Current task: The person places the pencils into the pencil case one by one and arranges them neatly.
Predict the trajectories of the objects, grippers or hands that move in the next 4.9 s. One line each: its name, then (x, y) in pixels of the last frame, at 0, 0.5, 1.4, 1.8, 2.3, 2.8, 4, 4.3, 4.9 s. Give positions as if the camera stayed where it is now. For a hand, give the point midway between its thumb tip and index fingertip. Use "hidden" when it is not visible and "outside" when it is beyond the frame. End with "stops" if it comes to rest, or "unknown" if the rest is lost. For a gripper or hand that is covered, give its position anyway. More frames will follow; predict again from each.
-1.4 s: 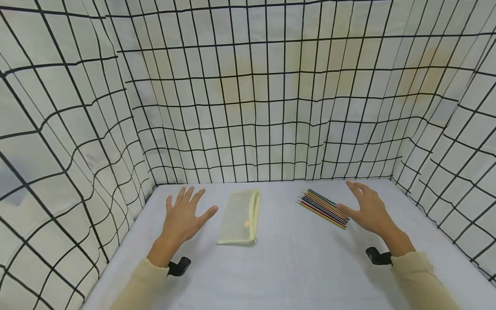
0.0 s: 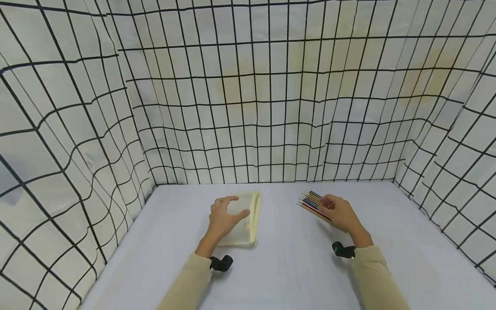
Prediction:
yellow pencil: (321, 216) (321, 216) (321, 219) (320, 221) (315, 223) (302, 219) (271, 219) (264, 217) (264, 221)
left hand: (234, 203) (239, 209) (237, 212) (235, 211) (235, 211) (234, 211) (234, 212) (233, 212) (238, 215)
right hand: (309, 205) (308, 212) (310, 218) (309, 220) (302, 213) (292, 212) (260, 213) (253, 213) (254, 215)

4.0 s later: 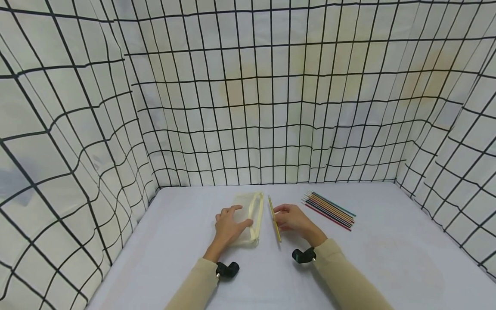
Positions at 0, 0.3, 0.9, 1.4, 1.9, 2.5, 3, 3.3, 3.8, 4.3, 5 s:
yellow pencil: (274, 220) (267, 218) (268, 221) (260, 224) hidden hidden hidden hidden hidden hidden hidden
right hand: (263, 214) (257, 214) (257, 216) (248, 212) (245, 213) (266, 212) (296, 204) (310, 203) (315, 211) (315, 216) (311, 213)

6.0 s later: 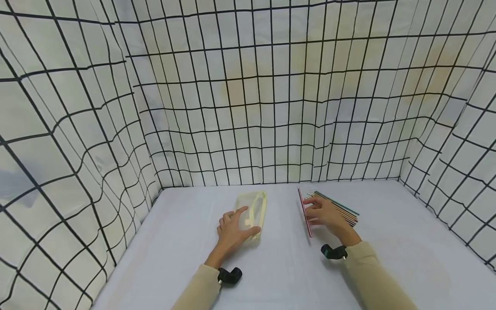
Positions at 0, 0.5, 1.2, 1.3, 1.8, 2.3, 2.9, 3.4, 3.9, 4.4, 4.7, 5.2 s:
red pencil: (305, 213) (278, 217) (264, 216) (263, 217) (258, 221) hidden hidden hidden hidden hidden hidden hidden
right hand: (294, 207) (268, 212) (254, 210) (253, 210) (249, 210) (247, 211) (266, 210) (288, 208) (305, 210) (316, 212) stops

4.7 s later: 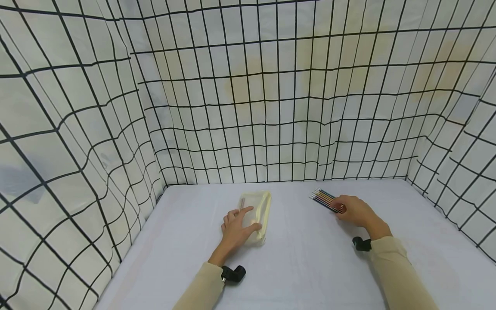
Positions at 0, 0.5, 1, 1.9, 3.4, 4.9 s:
dark blue pencil: (334, 212) (335, 213) (334, 215) (333, 210) (321, 204) (303, 211)
right hand: (323, 211) (324, 213) (324, 214) (321, 209) (310, 199) (293, 205)

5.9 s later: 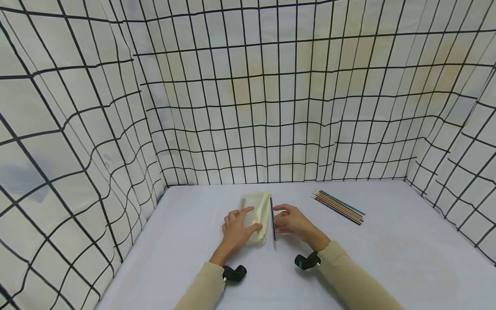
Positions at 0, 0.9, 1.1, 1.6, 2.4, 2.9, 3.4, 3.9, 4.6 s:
dark blue pencil: (273, 219) (263, 219) (262, 220) hidden hidden hidden hidden hidden hidden
right hand: (264, 214) (255, 211) (253, 212) (259, 212) (292, 200) (308, 198) (311, 200) (319, 202) (323, 206)

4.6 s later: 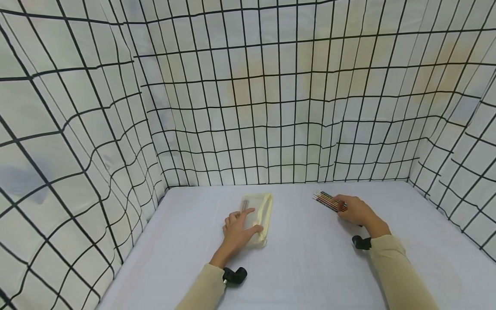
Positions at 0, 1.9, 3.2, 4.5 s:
black pencil: (337, 212) (335, 215) (326, 207) (313, 211)
right hand: (325, 207) (325, 212) (313, 200) (300, 201)

